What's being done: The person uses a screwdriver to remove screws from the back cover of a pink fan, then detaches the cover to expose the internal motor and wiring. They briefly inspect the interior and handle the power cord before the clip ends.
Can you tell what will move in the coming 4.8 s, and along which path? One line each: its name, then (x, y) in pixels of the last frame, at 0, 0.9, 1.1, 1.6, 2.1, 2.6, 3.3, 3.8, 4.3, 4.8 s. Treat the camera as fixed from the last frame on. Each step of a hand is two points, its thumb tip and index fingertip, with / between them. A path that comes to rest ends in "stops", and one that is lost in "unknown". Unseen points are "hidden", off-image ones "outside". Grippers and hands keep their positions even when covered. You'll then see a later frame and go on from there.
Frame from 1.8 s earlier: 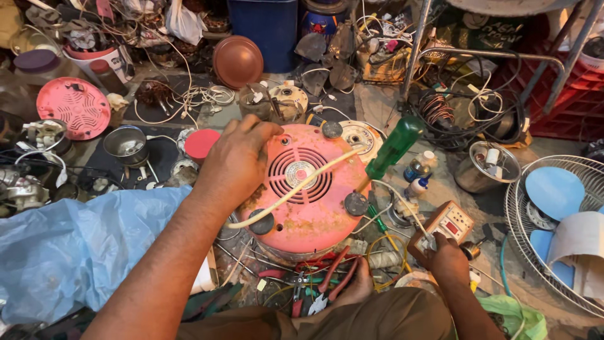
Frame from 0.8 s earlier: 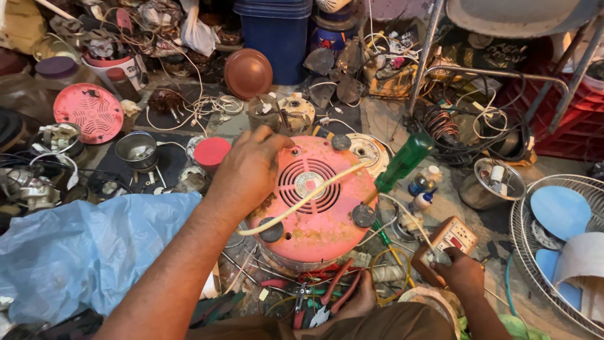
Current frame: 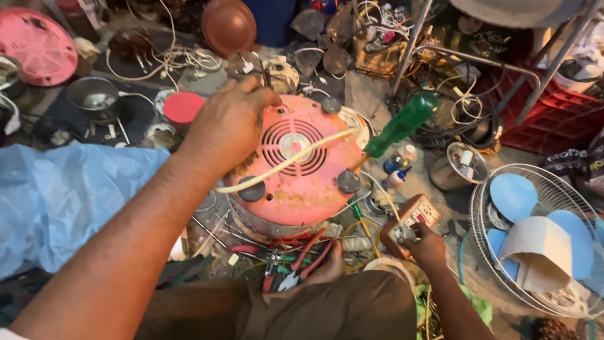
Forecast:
green-handled screwdriver: (387, 137) (388, 141) (388, 141) (399, 124) (390, 137) (399, 121) (385, 132) (382, 131) (388, 131) (382, 138)
white and yellow plug with wire: (405, 233) (431, 274) (431, 274) (431, 274) (431, 274) (431, 274) (431, 274) (431, 274) (431, 274) hidden
left hand: (262, 114)/(276, 104) (267, 115)/(277, 111) (265, 116)/(277, 115) (262, 121)/(273, 119) (263, 121)/(275, 118) (261, 120)/(269, 116) stops
right hand: (393, 236)/(411, 219) (403, 124)/(388, 97) (389, 118)/(397, 79) (445, 76)/(387, 114) (444, 71)/(392, 96) (451, 59)/(383, 102) (445, 60)/(387, 81) (374, 141)/(366, 110) (388, 140)/(372, 110) (362, 159)/(370, 137)

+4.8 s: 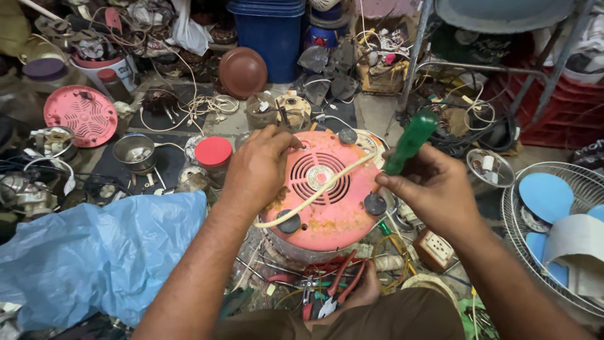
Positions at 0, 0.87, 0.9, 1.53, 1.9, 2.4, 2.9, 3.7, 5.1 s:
pink fan body with vented cover: (319, 191) (318, 194) (318, 193) (324, 195) (324, 192) (314, 199) (315, 200) (320, 202) (369, 248)
green-handled screwdriver: (400, 157) (401, 153) (408, 149) (413, 126) (329, 104) (284, 114) (284, 110) (282, 111) (447, 247)
left hand: (287, 150)/(295, 147) (287, 156)/(294, 150) (287, 157)/(294, 151) (314, 191)/(317, 168) (264, 199)/(262, 179) (262, 203)/(261, 178) (268, 204)/(260, 179) (283, 185)/(268, 152) (313, 273)/(300, 266)
right hand: (384, 179)/(389, 157) (380, 184)/(382, 158) (383, 181)/(385, 156) (374, 136)/(375, 102) (312, 119)/(361, 34) (276, 123)/(294, 58) (272, 118)/(282, 56) (273, 121)/(277, 53) (428, 234)/(428, 221)

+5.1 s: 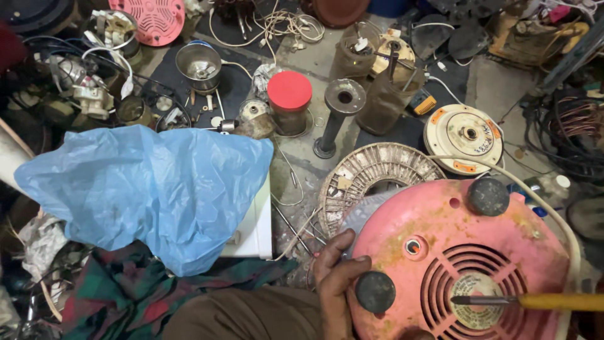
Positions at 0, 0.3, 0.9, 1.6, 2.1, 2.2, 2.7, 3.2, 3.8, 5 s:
pink fan body with vented cover: (462, 279) (466, 276) (463, 234) (423, 243) outside outside outside outside outside (472, 302)
green-handled screwdriver: (552, 301) (548, 309) (481, 286) (477, 230) outside outside (467, 338) (422, 300) (506, 270) (470, 244)
left hand: (373, 273)/(364, 265) (416, 307)/(367, 265) (442, 265)/(377, 212) (434, 249)/(376, 201) (548, 302)/(556, 240) (477, 273)/(499, 241) (370, 303)/(376, 280) (405, 311)/(405, 285) (330, 227)/(355, 210) (406, 284)/(364, 202)
right hand: (531, 276)/(533, 258) (518, 288)/(519, 264) (432, 289)/(531, 272) (428, 229)/(562, 156) unknown

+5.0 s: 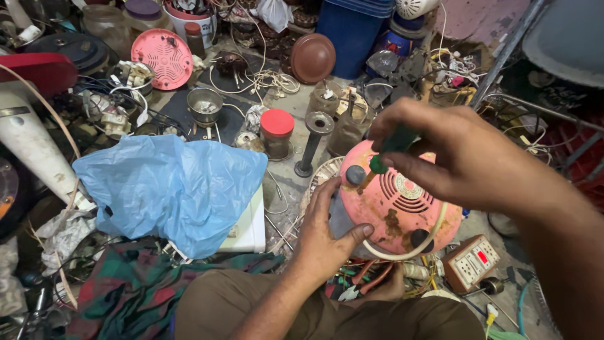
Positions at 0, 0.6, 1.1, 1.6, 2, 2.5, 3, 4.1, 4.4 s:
pink fan body with vented cover: (398, 200) (397, 198) (399, 203) (388, 202) (389, 209) (384, 203) (382, 197) (385, 205) (382, 203)
green-handled screwdriver: (388, 153) (401, 149) (390, 156) (396, 160) (413, 143) (399, 147) (387, 152) (401, 142) (409, 137)
right hand: (384, 165)/(376, 136) (393, 152)/(408, 109) (387, 163)/(380, 139) (434, 104)/(409, 125) (429, 84)/(396, 142) (448, 91)/(401, 125) (394, 133)/(406, 110) (419, 91)/(394, 142) (446, 93)/(398, 143)

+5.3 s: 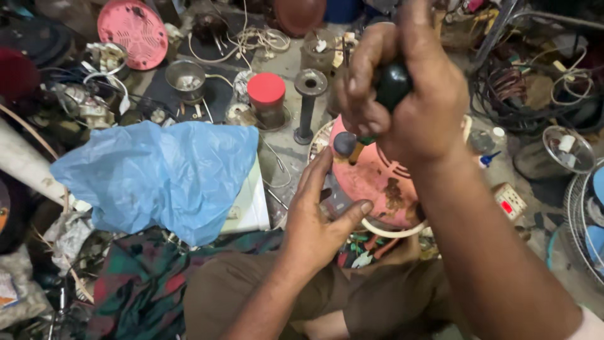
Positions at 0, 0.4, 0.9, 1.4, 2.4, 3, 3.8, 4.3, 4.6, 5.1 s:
pink fan body with vented cover: (379, 181) (374, 171) (374, 178) (396, 171) (379, 168) (398, 162) (400, 160) stops
green-handled screwdriver: (387, 96) (378, 114) (389, 105) (366, 114) (381, 99) (370, 119) (373, 116) (380, 112) (376, 107) (395, 107)
left hand: (367, 205)/(329, 145) (367, 204)/(328, 148) (367, 200)/(327, 141) (366, 201)/(329, 142) (367, 189)/(326, 131) (367, 193)/(329, 132) (349, 155)/(331, 127) (349, 145)/(343, 123) (349, 139)/(343, 117) (355, 140)/(346, 120)
right hand: (413, 9)/(358, 89) outside/(387, 67) (423, 12)/(370, 90) (334, 74)/(377, 65) outside/(373, 70) (379, 99)/(394, 82) (381, 100)/(384, 84) (374, 118)/(349, 90) (376, 99)/(345, 76) (394, 87)/(401, 57)

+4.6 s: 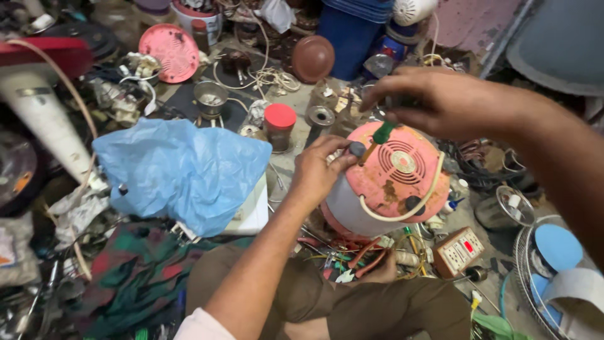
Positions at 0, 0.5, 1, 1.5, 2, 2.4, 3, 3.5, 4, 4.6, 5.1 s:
green-handled screwdriver: (384, 130) (393, 137) (392, 131) (389, 135) (396, 124) (392, 134) (392, 135) (392, 133) (391, 138) (393, 134) (386, 135)
right hand: (386, 124)/(365, 106) (395, 122)/(401, 103) (392, 130)/(377, 107) (391, 123)/(388, 109) (398, 125)/(384, 96) (402, 116)/(407, 104) (407, 118)/(406, 106) (388, 139)/(372, 116) (407, 124)/(408, 109) (395, 144)/(391, 115) (390, 132)/(375, 111)

